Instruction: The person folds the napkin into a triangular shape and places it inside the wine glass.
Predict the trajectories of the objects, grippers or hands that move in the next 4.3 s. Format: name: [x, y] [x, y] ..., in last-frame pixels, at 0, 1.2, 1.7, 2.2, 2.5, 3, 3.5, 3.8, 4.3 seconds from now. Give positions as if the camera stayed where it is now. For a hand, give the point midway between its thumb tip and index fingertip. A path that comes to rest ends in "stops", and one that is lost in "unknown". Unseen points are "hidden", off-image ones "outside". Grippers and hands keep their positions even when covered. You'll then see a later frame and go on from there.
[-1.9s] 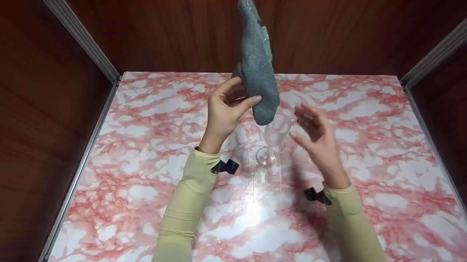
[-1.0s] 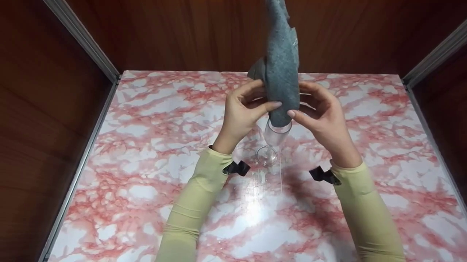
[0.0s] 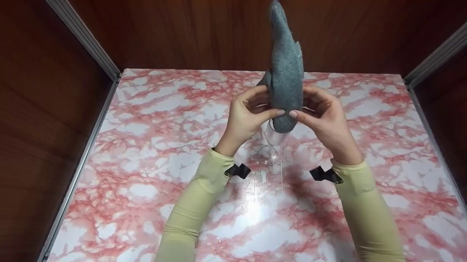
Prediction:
grey-green cloth napkin: [285, 74] [289, 83] [288, 78] [289, 74] [291, 73] [286, 79] [286, 81] [286, 85] [286, 90]
left hand: [282, 99] [283, 104] [282, 105] [288, 104] [288, 103] [284, 105] [284, 105] [283, 109] [283, 109]
right hand: [296, 99] [289, 108] [291, 107] [292, 104] [291, 105] [290, 109] stops

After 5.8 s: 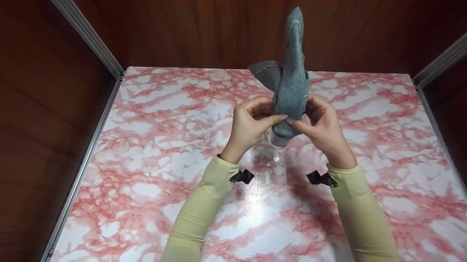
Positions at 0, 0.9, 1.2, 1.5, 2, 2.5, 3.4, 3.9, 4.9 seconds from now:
grey-green cloth napkin: [291, 82] [291, 88] [290, 89] [287, 88] [288, 94] [285, 101] [296, 98] [297, 95] [303, 109]
left hand: [287, 107] [287, 111] [287, 110] [286, 109] [284, 109] [279, 113] [280, 111] [279, 104] [275, 103]
right hand: [294, 108] [291, 114] [291, 112] [293, 114] [294, 111] [297, 105] [303, 120] stops

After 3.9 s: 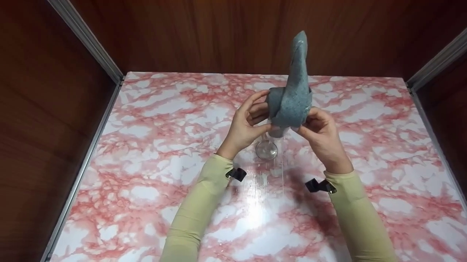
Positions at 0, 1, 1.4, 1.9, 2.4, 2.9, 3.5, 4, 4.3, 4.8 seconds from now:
grey-green cloth napkin: [292, 98] [298, 111] [295, 120] [278, 128] [279, 129] [282, 131] [282, 130] [286, 127] [288, 122] [292, 121]
left hand: [275, 106] [271, 106] [272, 105] [271, 105] [275, 110] [274, 109] [272, 110] [274, 112] [273, 116] [274, 117]
right hand: [298, 119] [300, 120] [296, 119] [292, 122] [294, 124] [286, 127] [289, 125] [297, 122] [300, 117] [305, 117]

